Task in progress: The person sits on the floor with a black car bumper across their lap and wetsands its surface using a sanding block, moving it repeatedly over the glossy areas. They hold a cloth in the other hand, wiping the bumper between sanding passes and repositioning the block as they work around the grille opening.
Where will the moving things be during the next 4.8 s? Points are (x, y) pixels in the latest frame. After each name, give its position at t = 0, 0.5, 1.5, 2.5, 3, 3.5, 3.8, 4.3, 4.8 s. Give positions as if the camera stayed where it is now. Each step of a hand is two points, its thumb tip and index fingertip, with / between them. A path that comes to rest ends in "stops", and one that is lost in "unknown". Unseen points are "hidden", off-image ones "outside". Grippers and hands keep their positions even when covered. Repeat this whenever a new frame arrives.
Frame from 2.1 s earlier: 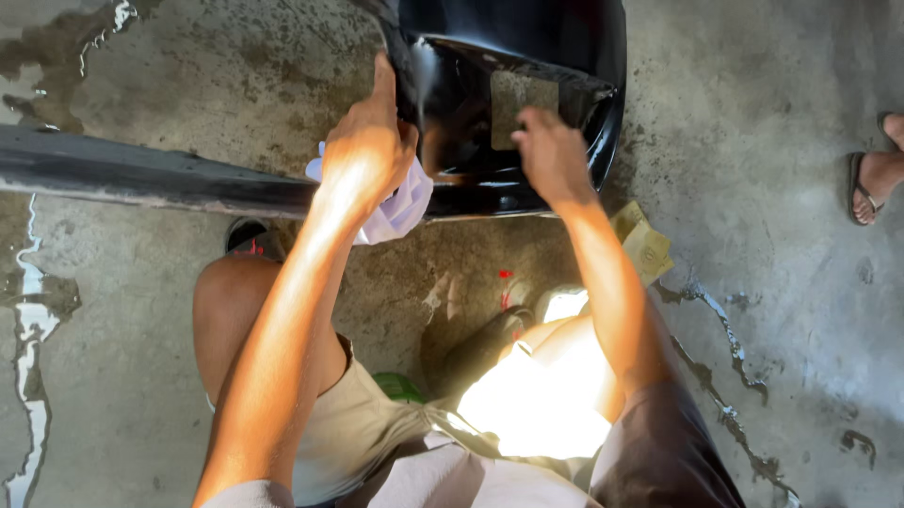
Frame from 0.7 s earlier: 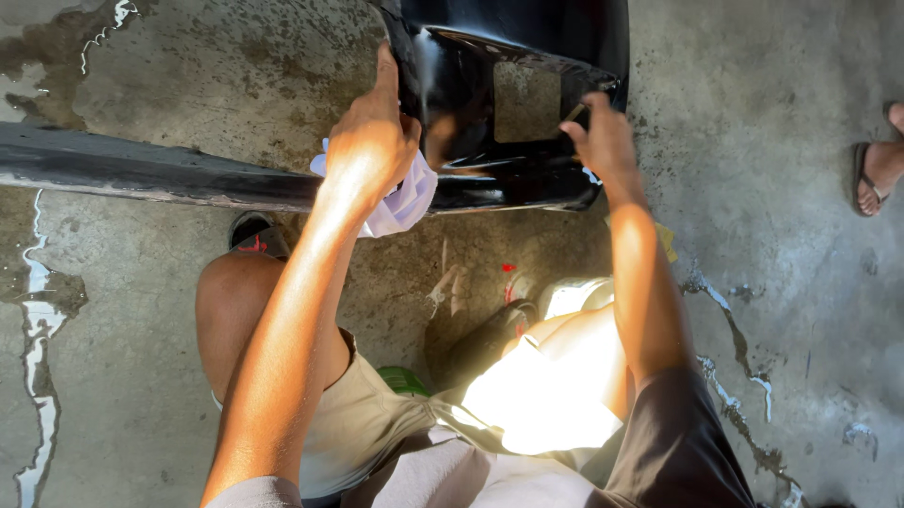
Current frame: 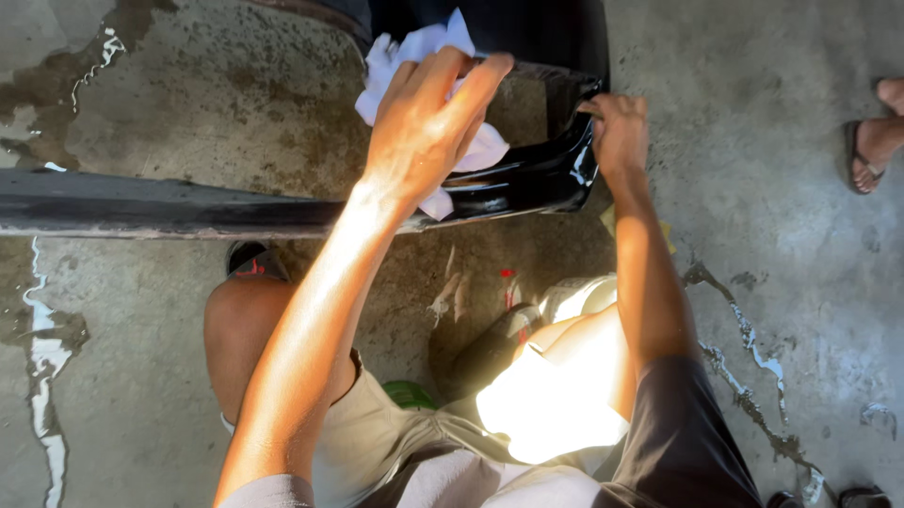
pale lavender cloth: (417, 92) (417, 94) (420, 102) (435, 96) (435, 97) (437, 93) stops
sandpaper-wrapped sanding block: (586, 113) (567, 128) (572, 127) (571, 127) (587, 102) (588, 111) (574, 125) (572, 130) (582, 117)
black car bumper: (452, 85) (438, 84) (440, 100) (441, 111) (441, 112) (443, 111) stops
left hand: (481, 103)/(497, 67) (463, 154)/(474, 134) (450, 140)/(464, 112) (447, 133)/(461, 94) (456, 129)/(463, 93) (454, 132)/(467, 89) stops
right hand: (601, 121)/(594, 98) (580, 127)/(574, 109) (586, 137)/(576, 120) (590, 132)/(579, 114) (605, 112)/(594, 95) (600, 114)/(596, 96) (582, 139)/(581, 120) (591, 131)/(581, 120) (602, 120)/(582, 107)

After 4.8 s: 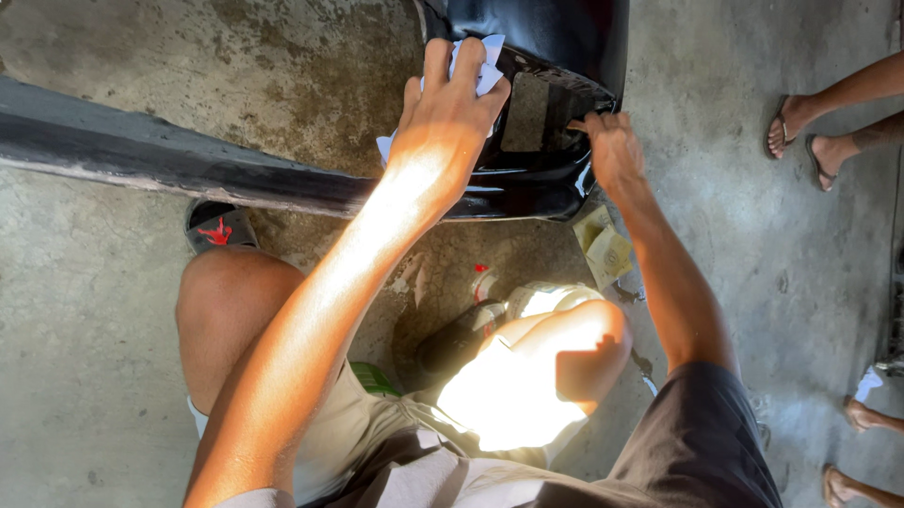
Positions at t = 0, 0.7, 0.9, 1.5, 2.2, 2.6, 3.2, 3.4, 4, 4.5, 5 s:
pale lavender cloth: (466, 79) (451, 90) stops
sandpaper-wrapped sanding block: (578, 128) (569, 136) (582, 131) (581, 120) (582, 115) (582, 130) (590, 109) (569, 135) (566, 131) (582, 113) (581, 129)
right hand: (596, 135)/(579, 118) (574, 138)/(579, 133) (585, 135)/(585, 120) (596, 129)/(589, 109) (601, 119)/(592, 98) (595, 134)/(585, 116) (604, 120)/(594, 107) (578, 141)/(578, 124) (576, 134)/(575, 120) (592, 128)/(594, 107) (579, 135)/(588, 122)

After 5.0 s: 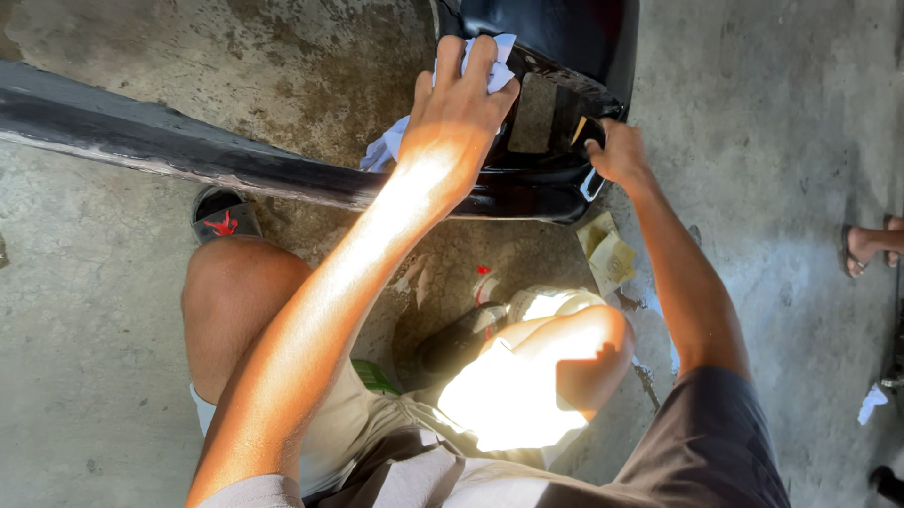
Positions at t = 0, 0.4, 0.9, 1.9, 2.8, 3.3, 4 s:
pale lavender cloth: (455, 87) (456, 86) (458, 87) (457, 86) (452, 81) (443, 77) (390, 56)
sandpaper-wrapped sanding block: (588, 133) (572, 134) (572, 137) (595, 116) (590, 132) (609, 123) (478, 72)
black car bumper: (473, 96) (473, 95) (473, 96) (471, 95) (464, 81) (438, 52) outside
left hand: (492, 116)/(510, 81) (490, 122)/(507, 85) (492, 116)/(511, 76) (490, 118)/(510, 80) (478, 124)/(495, 92) (437, 147)/(463, 97) (372, 110)/(406, 80)
right hand: (585, 139)/(595, 126) (569, 145)/(574, 129) (578, 142)/(575, 126) (604, 121)/(604, 108) (604, 128)/(594, 111) (607, 123)/(619, 108) (468, 77)/(481, 84)

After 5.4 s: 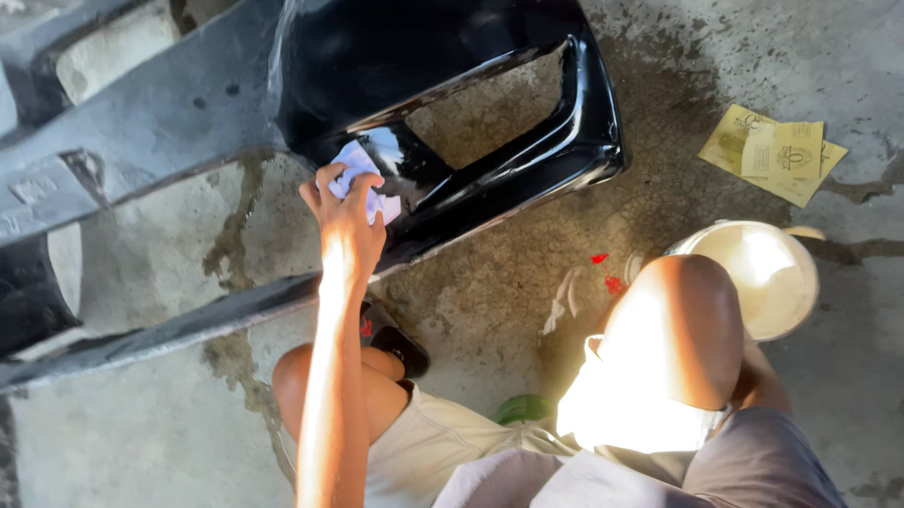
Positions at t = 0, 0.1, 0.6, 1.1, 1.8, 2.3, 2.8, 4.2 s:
pale lavender cloth: (362, 178) (363, 180) (374, 169) (377, 173) (373, 177) (380, 174) (360, 198) (367, 196)
sandpaper-wrapped sanding block: hidden hidden (458, 80) (563, 53) (480, 100) (576, 59) (563, 64) (472, 109)
left hand: (376, 217)/(381, 184) (377, 215)/(382, 184) (390, 209)/(395, 177) (390, 210)/(395, 178) (386, 212)/(391, 183) (396, 213)/(397, 181) (373, 205)/(339, 160) (386, 204)/(354, 157)
right hand: (701, 287)/(716, 262) (705, 283)/(719, 260) (454, 103)/(445, 70) (548, 44)/(564, 20) (474, 101)/(484, 88) (566, 50)/(585, 40) (550, 53)/(573, 39) (466, 108)/(479, 93)

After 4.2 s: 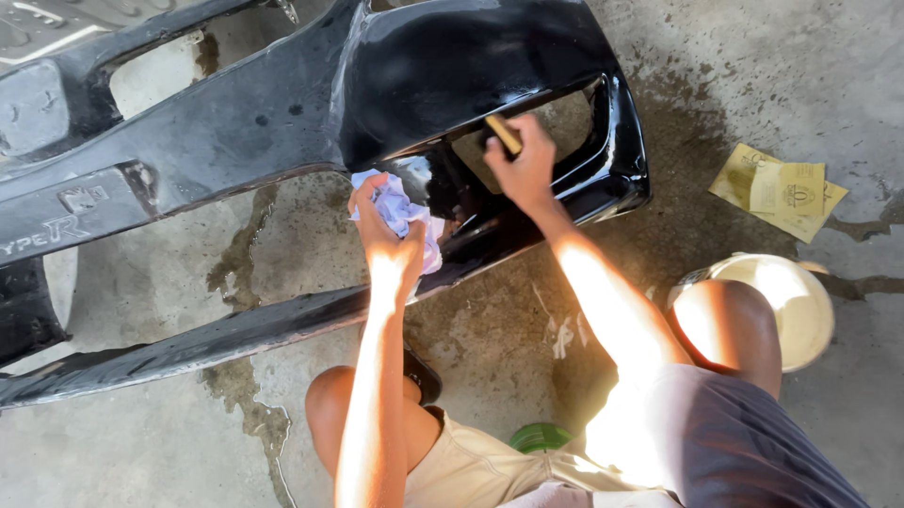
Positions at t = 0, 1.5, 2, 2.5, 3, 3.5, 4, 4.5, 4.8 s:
pale lavender cloth: (397, 216) (410, 214) (414, 208) (515, 268) (528, 276) (524, 284) (526, 269) (516, 252) (513, 249)
sandpaper-wrapped sanding block: (500, 137) (471, 151) (531, 131) (608, 176) (589, 173) (570, 179) (554, 199) (542, 201) (534, 195)
black car bumper: (360, 155) (367, 156) (373, 152) (387, 166) stops
left hand: (415, 225)/(387, 177) (427, 224)/(396, 175) (431, 218)/(399, 168) (514, 241)/(500, 207) (561, 268)/(541, 192) (531, 244)/(526, 186) (534, 242)/(517, 192) (521, 226)/(512, 189) (511, 222)/(504, 184)
right hand: (494, 136)/(508, 122) (462, 149)/(465, 135) (537, 135)/(536, 122) (620, 170)/(614, 148) (598, 178)/(594, 155) (585, 183)/(571, 163) (569, 207)/(549, 165) (561, 218)/(531, 165) (552, 205)/(541, 176)

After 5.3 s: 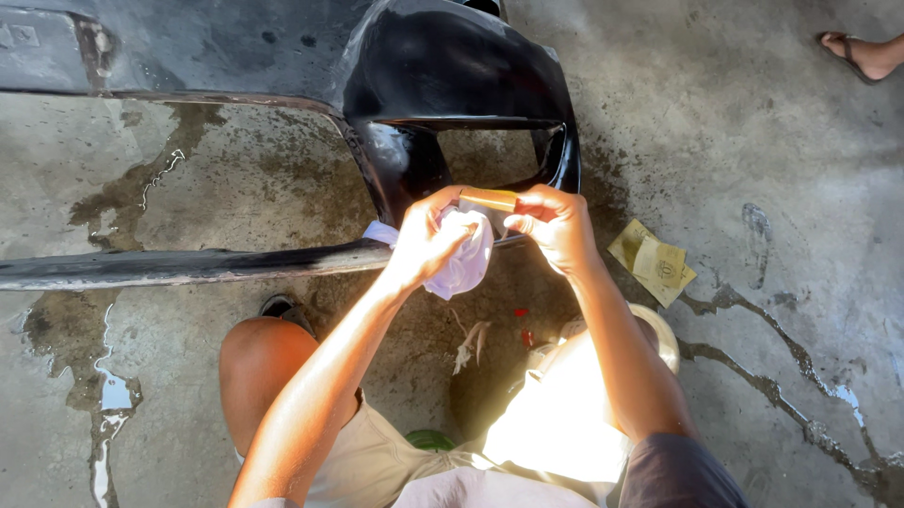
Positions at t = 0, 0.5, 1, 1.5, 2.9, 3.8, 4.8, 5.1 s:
pale lavender cloth: (460, 254) (465, 250) (455, 255) (460, 254) (465, 267) (468, 275) (459, 277) (457, 263)
sandpaper-wrapped sanding block: (487, 209) (489, 199) (484, 209) (508, 194) (514, 223) (508, 229) (509, 207) (499, 210)
left hand: (473, 227)/(477, 195) (478, 219)/(475, 193) (465, 228)/(471, 197) (473, 229)/(468, 174) (498, 272)/(501, 203) (490, 272)/(507, 208) (497, 230)/(483, 189) (486, 226)/(469, 202)
right hand: (506, 221)/(509, 206) (507, 204)/(508, 193) (508, 217)/(512, 211) (534, 194)/(531, 185) (530, 220)/(530, 217) (526, 227)/(526, 214) (532, 218)/(535, 203) (522, 220)/(527, 203)

